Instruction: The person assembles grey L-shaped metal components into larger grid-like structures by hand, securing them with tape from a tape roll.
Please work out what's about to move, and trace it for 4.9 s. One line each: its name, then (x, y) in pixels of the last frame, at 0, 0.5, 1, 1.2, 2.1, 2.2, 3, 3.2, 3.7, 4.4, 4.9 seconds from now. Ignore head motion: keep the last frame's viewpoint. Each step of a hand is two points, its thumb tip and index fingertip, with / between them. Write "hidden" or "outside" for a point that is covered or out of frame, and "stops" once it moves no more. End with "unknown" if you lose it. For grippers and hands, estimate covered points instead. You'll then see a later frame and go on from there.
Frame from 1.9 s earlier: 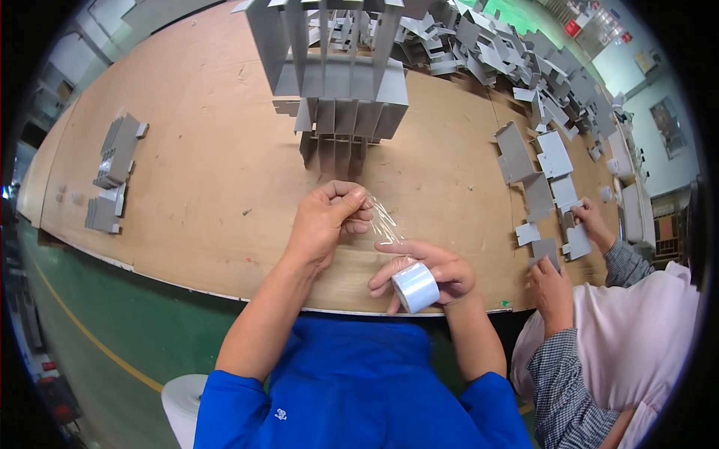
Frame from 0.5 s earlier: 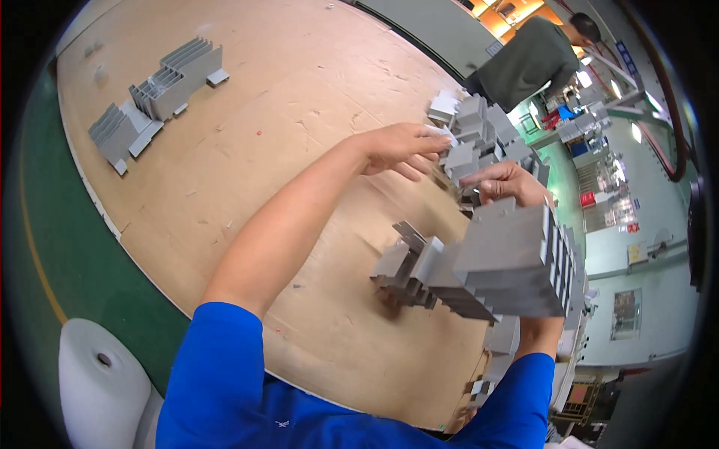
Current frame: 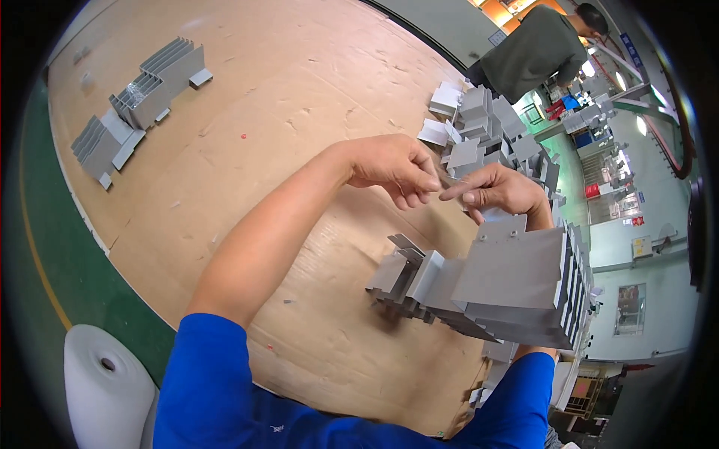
roll of clear tape: hidden hidden (478, 314) (463, 315) (440, 334) (438, 338) (424, 378) (400, 362) (446, 222) (445, 348) (439, 401)
large grey metal grid assembly: (477, 283) (477, 283) (477, 284) (473, 294) (487, 299) (486, 291) (494, 290) (493, 297) (480, 313) (477, 315) (490, 339)
left hand: (446, 176)/(435, 190) (442, 214)/(435, 218) (423, 220)/(415, 219) (420, 232)/(408, 231) (443, 308)/(434, 253) (432, 297)/(429, 252) (454, 318)/(443, 251) (447, 313)/(450, 260) (443, 316)/(456, 281) (438, 305)/(454, 285) (459, 306)/(481, 294)
right hand: (466, 203)/(446, 198) (498, 254)/(486, 235) (488, 316)/(482, 269) (468, 321)/(470, 274) (444, 336)/(459, 298) (442, 338)/(456, 301) (443, 369)/(444, 365) (426, 359)/(426, 356) (442, 188)/(447, 192) (505, 324)/(499, 306) (457, 396)/(461, 383)

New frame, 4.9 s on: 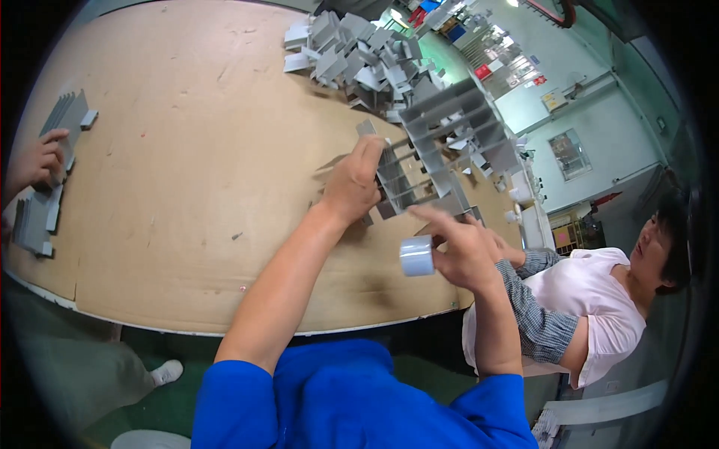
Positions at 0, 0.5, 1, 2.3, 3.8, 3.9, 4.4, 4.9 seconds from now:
roll of clear tape: (417, 256) (440, 112) (350, 236) (296, 241) (355, 252) (354, 246) (335, 261) (341, 269)
large grey metal grid assembly: (418, 168) (399, 227) (349, 179) (273, 180) (126, 146) (183, 107) stops
left hand: (378, 168)/(387, 142) (369, 204)/(387, 190) (291, 160)/(302, 137) (227, 168)/(240, 149) (171, 118)/(181, 96) (219, 150)/(210, 129) (313, 213)/(301, 193) (329, 299)/(332, 243)
right hand: (430, 244)/(423, 226) (460, 101)/(443, 90) (345, 222)/(340, 207) (289, 237)/(281, 213) (349, 243)/(344, 233) (354, 244)/(352, 233) (378, 261)/(375, 239) (444, 234)/(447, 219)

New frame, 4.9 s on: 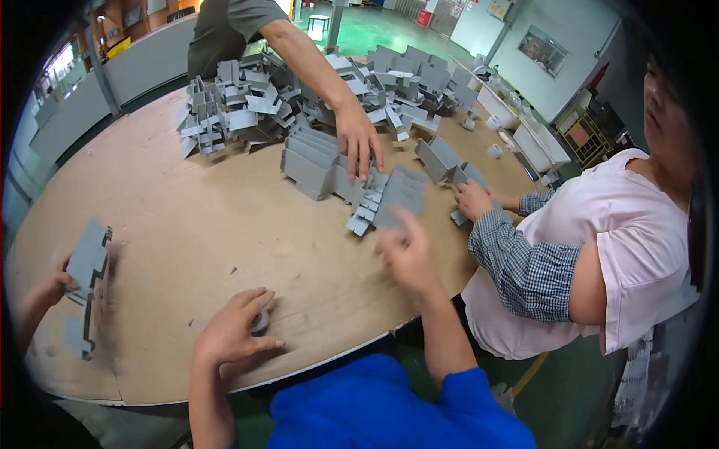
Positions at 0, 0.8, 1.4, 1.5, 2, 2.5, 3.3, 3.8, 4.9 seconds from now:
roll of clear tape: (258, 322) (196, 261) (137, 269) (138, 271) (137, 271) (138, 262) stops
left hand: (280, 344)/(268, 293) (199, 274)/(193, 242) (142, 283)/(130, 255) (142, 286)/(131, 257) (146, 289)/(136, 261) (145, 271)/(125, 248) (131, 366)/(124, 359) stops
right hand: (380, 231)/(387, 209) (308, 290)/(301, 278) (255, 282)/(248, 267) (257, 278)/(249, 260) (268, 276)/(262, 258) (260, 265)/(257, 257) (266, 274)/(257, 265) (259, 250)/(257, 245) (226, 279)/(216, 271)

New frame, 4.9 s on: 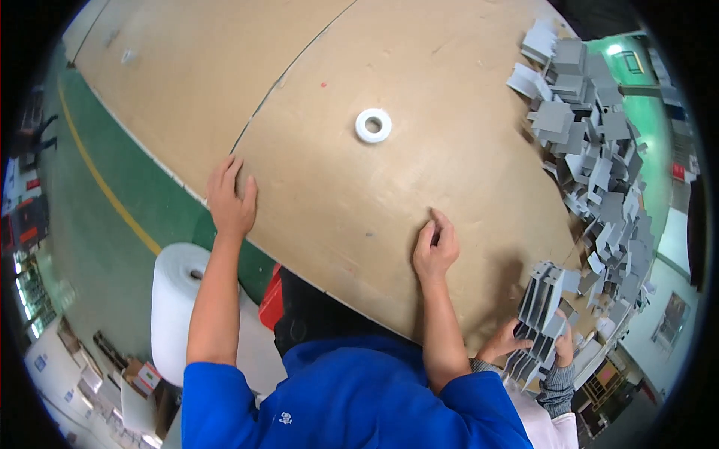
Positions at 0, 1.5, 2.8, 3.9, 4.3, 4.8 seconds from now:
nested grey metal brackets: hidden hidden hidden (543, 98) (532, 71) (370, 8)
left hand: (248, 180)/(237, 162) (262, 200)/(266, 184) (376, 94)/(379, 80) (515, 63)/(503, 60) (540, 40)/(525, 49) outside
right hand: (431, 224)/(433, 212) (439, 223)/(447, 214) (565, 158)/(576, 161) (543, 111)/(538, 104) (515, 123)/(520, 116) (407, 150)/(441, 134)

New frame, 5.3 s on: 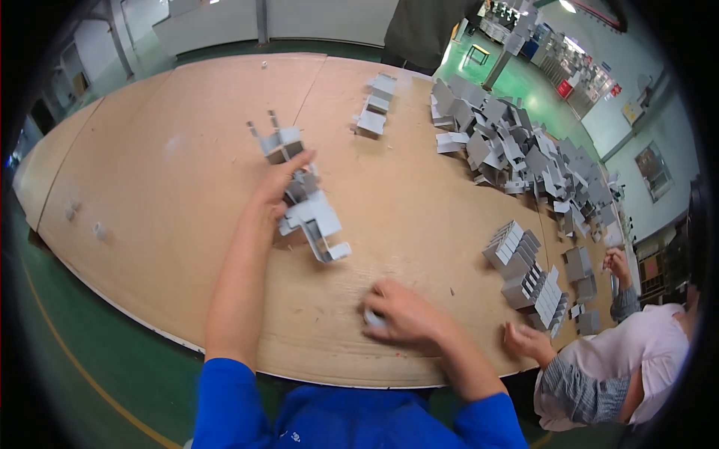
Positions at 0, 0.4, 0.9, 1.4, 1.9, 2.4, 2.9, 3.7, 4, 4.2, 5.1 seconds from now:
roll of clear tape: (375, 318) (389, 338) stops
nested grey metal brackets: (300, 193) (326, 217) (326, 217) (339, 227) (337, 224) (324, 236) (320, 240) (320, 241) (321, 244) (321, 246) (324, 225)
grey bent metal bracket: (375, 106) (375, 106) (386, 114) (370, 199) (353, 211) (338, 225) (336, 227) (345, 223) (347, 227) (343, 232) (338, 225)
left hand: (312, 151)/(308, 164) (339, 187)/(338, 207) (342, 190)/(340, 203) (358, 187)/(355, 200) (350, 188)/(350, 195) (331, 175)/(335, 187) (334, 195)/(331, 205) (334, 208)/(338, 218) (333, 208)/(337, 221) (336, 211)/(340, 222) (327, 180)/(336, 182)
right hand: (368, 324)/(364, 304) (394, 189)/(393, 183) (386, 126)/(385, 130) (392, 253)/(394, 252) (383, 265)/(388, 261) (371, 281)/(375, 275) (369, 278)/(376, 273) (345, 196)/(355, 203) (347, 200)/(358, 209) (340, 202)/(350, 212) (434, 163)/(426, 168)

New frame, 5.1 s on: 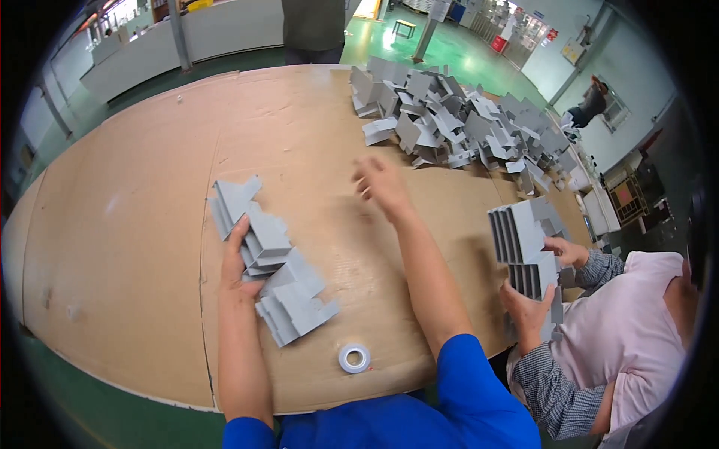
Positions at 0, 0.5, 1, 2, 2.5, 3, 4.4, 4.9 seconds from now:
nested grey metal brackets: (256, 264) (252, 267) (257, 265) (278, 254) (266, 251) (264, 256) (252, 260) (236, 279)
grey bent metal bracket: (276, 251) (272, 254) (279, 252) (290, 241) (277, 241) (277, 246) (268, 248) (250, 269)
grey bent metal bracket: (388, 95) (376, 97) (367, 75) (285, 231) (282, 235) (282, 238) (280, 241) (262, 256)
left hand: (244, 218)/(256, 215) (253, 233)/(264, 232) (264, 231)/(272, 233) (285, 209)/(293, 216) (252, 201)/(273, 202) (259, 207)/(271, 207) (251, 230)/(255, 234) (217, 253)/(211, 270)
right hand: (353, 164)/(348, 170) (380, 93)/(391, 89) (379, 69)/(379, 54) (292, 198)/(302, 191) (273, 226)/(286, 189) (283, 221)/(279, 188) (264, 216)/(267, 229) (249, 241)/(262, 247)

